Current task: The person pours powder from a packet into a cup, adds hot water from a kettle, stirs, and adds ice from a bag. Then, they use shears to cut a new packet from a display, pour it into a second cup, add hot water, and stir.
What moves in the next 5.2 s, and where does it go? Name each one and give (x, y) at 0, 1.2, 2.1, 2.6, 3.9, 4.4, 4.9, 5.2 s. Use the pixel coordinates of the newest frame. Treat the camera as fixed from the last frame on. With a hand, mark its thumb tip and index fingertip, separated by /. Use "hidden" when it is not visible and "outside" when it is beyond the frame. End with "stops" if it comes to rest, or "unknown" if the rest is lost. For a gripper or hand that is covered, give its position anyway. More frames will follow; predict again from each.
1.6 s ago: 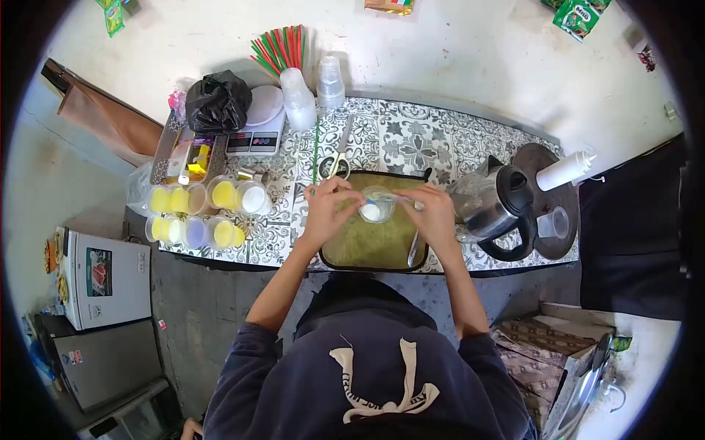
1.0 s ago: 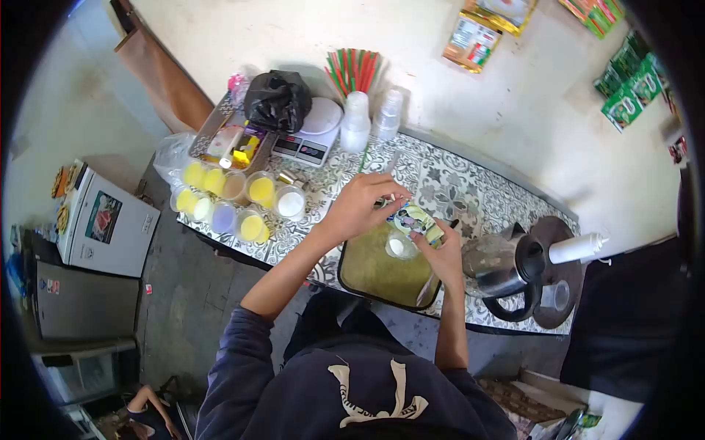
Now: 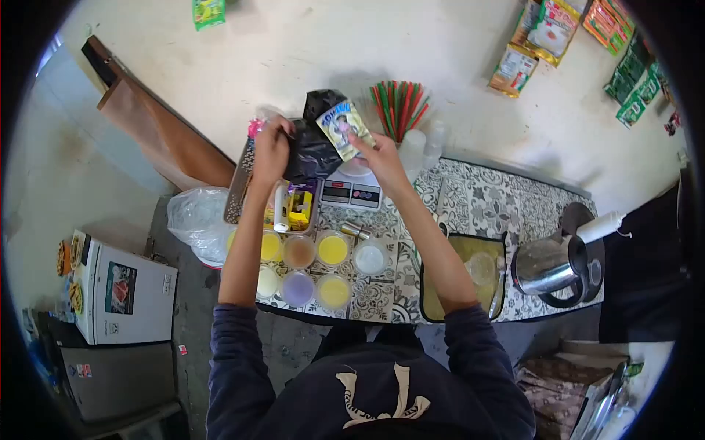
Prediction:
small green and blue powder packet: (345, 129) (502, 152) (489, 165) stops
black plastic bag: (312, 137) (501, 175) (482, 171) stops
steel electric kettle with black handle: (550, 266) (550, 266) (550, 266) (547, 263) (535, 272) stops
left hand: (280, 137)/(287, 133) (486, 185)/(480, 182) (498, 192)/(492, 161) (486, 289)/(476, 245) (485, 278)/(477, 252) stops
right hand: (351, 139)/(347, 140) (513, 162)/(510, 158) (519, 208)/(519, 200) (574, 281)/(581, 284) (552, 275)/(561, 251) (546, 271)/(554, 246) (546, 266)/(554, 239) (545, 266)/(553, 240)

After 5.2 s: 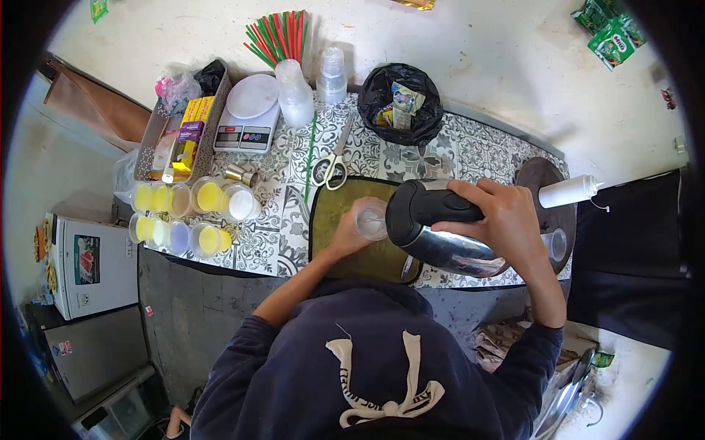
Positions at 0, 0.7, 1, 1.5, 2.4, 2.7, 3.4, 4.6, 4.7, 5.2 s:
clear plastic cup: (370, 220) (371, 219) (371, 220) (373, 219) (371, 219) (371, 219) (372, 221) (365, 174) (369, 167) (390, 170)
steel electric kettle with black handle: (445, 227) (444, 230) (446, 238) (486, 253) (448, 253) (443, 251) (504, 248) (520, 246) stops
metal spoon: (407, 266) (407, 266) (407, 266) (407, 266) (407, 266) (407, 266) (407, 266) (432, 242) (452, 211) (406, 177)
left hand: (387, 234)/(377, 201) (387, 234)/(379, 206) (387, 234)/(378, 207) (387, 234)/(377, 206) (385, 233)/(376, 208) (385, 233)/(376, 206) (386, 235)/(370, 200) (379, 196)/(369, 156) (382, 188)/(371, 145) (406, 192)/(404, 145)
right hand: (443, 228)/(458, 189) (440, 228)/(455, 188) (445, 231)/(464, 194) (513, 252)/(536, 232) (441, 242)/(460, 201) (443, 239)/(463, 203) (534, 263)/(552, 257) (425, 231)/(424, 227) (443, 207)/(442, 203) (403, 175)/(398, 166)

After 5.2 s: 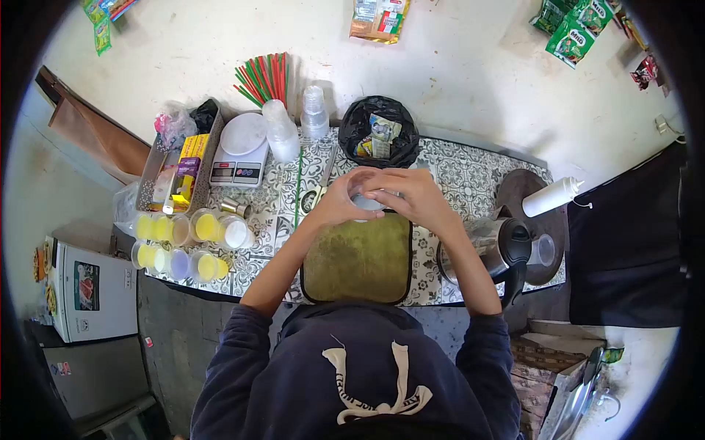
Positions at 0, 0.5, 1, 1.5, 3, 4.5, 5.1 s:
clear plastic cup: (365, 195) (356, 181) (361, 181) (366, 177) (366, 170) (377, 188) (379, 168)
metal spoon: (369, 196) (368, 185) (371, 174) (369, 168) (374, 157) (382, 175) (387, 155)
left hand: (380, 213)/(377, 171) (373, 204)/(370, 167) (377, 202)/(375, 167) (382, 196)/(380, 152) (380, 187)/(378, 158) (393, 205)/(388, 164) (399, 187)/(393, 149)
right hand: (372, 197)/(367, 188) (371, 188)/(364, 183) (370, 176)/(367, 172) (369, 162)/(364, 157) (370, 152)/(365, 148) (375, 182)/(373, 177) (382, 156)/(379, 152)

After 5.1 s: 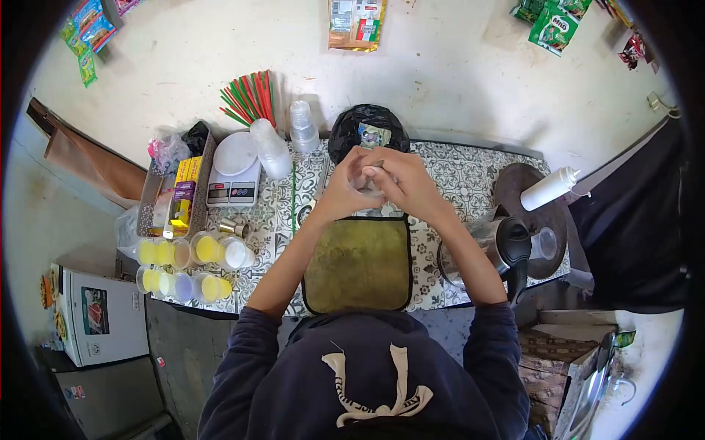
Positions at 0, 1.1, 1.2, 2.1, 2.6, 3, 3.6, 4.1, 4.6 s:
clear plastic cup: (367, 181) (363, 197) (363, 200) (360, 205) (347, 230) (327, 267) (219, 373) (171, 411) (117, 363)
metal spoon: (370, 172) (372, 185) (370, 193) (370, 202) (358, 231) (336, 258) (216, 370) (156, 418) (115, 332)
left hand: (388, 199)/(380, 161) (373, 225)/(380, 181) (376, 225)/(377, 183) (385, 219)/(362, 179) (371, 242)/(346, 206) (353, 271)/(325, 247) (238, 371)/(204, 361) (177, 407)/(159, 403) (122, 357)/(113, 356)
right hand: (366, 171)/(363, 167) (372, 185)/(364, 179) (371, 191)/(364, 185) (369, 206)/(361, 198) (361, 237)/(353, 228) (334, 255)/(333, 251) (221, 371)/(216, 372) (169, 423)/(166, 426) (121, 323)/(122, 325)

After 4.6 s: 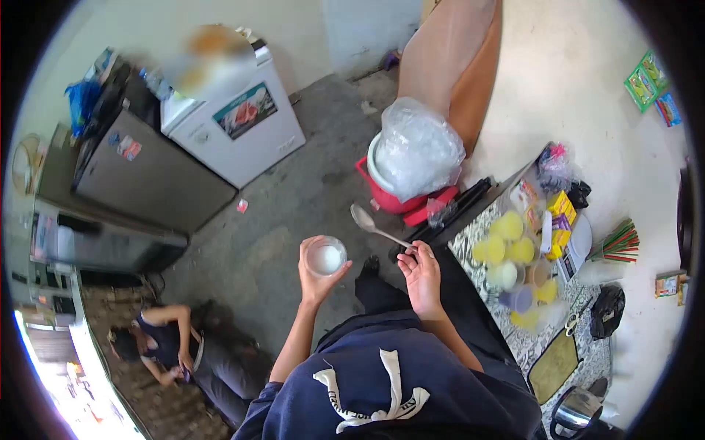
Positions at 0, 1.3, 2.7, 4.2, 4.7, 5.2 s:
clear plastic cup: (325, 256) (405, 98) (405, 122) (402, 104) stops
metal spoon: (380, 231) (432, 143) (431, 129) (420, 150) (414, 149) (423, 135)
left hand: (350, 263)/(324, 241) (409, 109)/(411, 93) (407, 131)/(410, 115) (404, 113)/(407, 99) stops
right hand: (425, 247)/(415, 245) (434, 148)/(433, 150) (436, 135)/(436, 136) (426, 155)/(424, 155) (419, 153)/(415, 153) (430, 143)/(428, 143)

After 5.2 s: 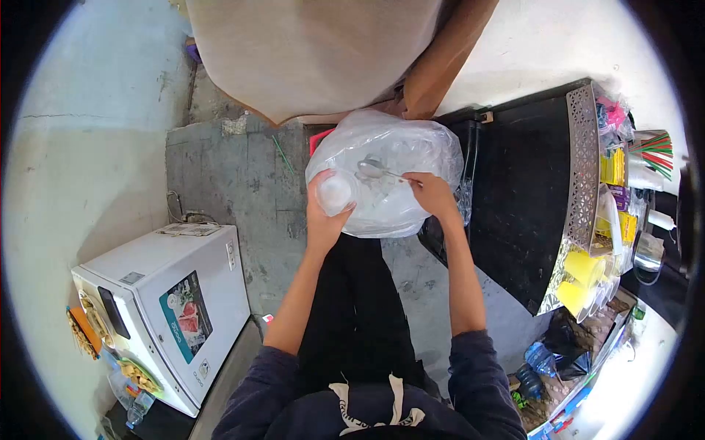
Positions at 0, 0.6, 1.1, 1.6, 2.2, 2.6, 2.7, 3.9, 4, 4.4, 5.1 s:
clear plastic cup: (334, 192) (345, 181) (331, 178) (326, 181) (335, 182) (343, 179) (333, 178) (329, 180) (329, 180) (353, 187) (476, 366)
metal spoon: (388, 172) (401, 164) (374, 181) (382, 185) (397, 172) (393, 159) (402, 170) (393, 178) (401, 176) (392, 175) (553, 338)
left hand: (354, 206)/(328, 172) (364, 194)/(339, 162) (351, 189)/(322, 160) (345, 192)/(318, 161) (352, 194)/(327, 163) (363, 191)/(333, 158) (355, 188)/(322, 157) (350, 192)/(320, 159) (350, 192)/(322, 161) (371, 203)/(339, 164) (470, 385)/(495, 339)
right hand: (413, 182)/(406, 177) (429, 188)/(421, 175) (392, 188)/(388, 184) (389, 185)/(385, 184) (426, 179)/(419, 176) (426, 182)/(419, 174) (433, 186)/(428, 179) (417, 182)/(411, 179) (428, 182)/(423, 177) (432, 207)/(425, 189) (515, 371)/(512, 372)

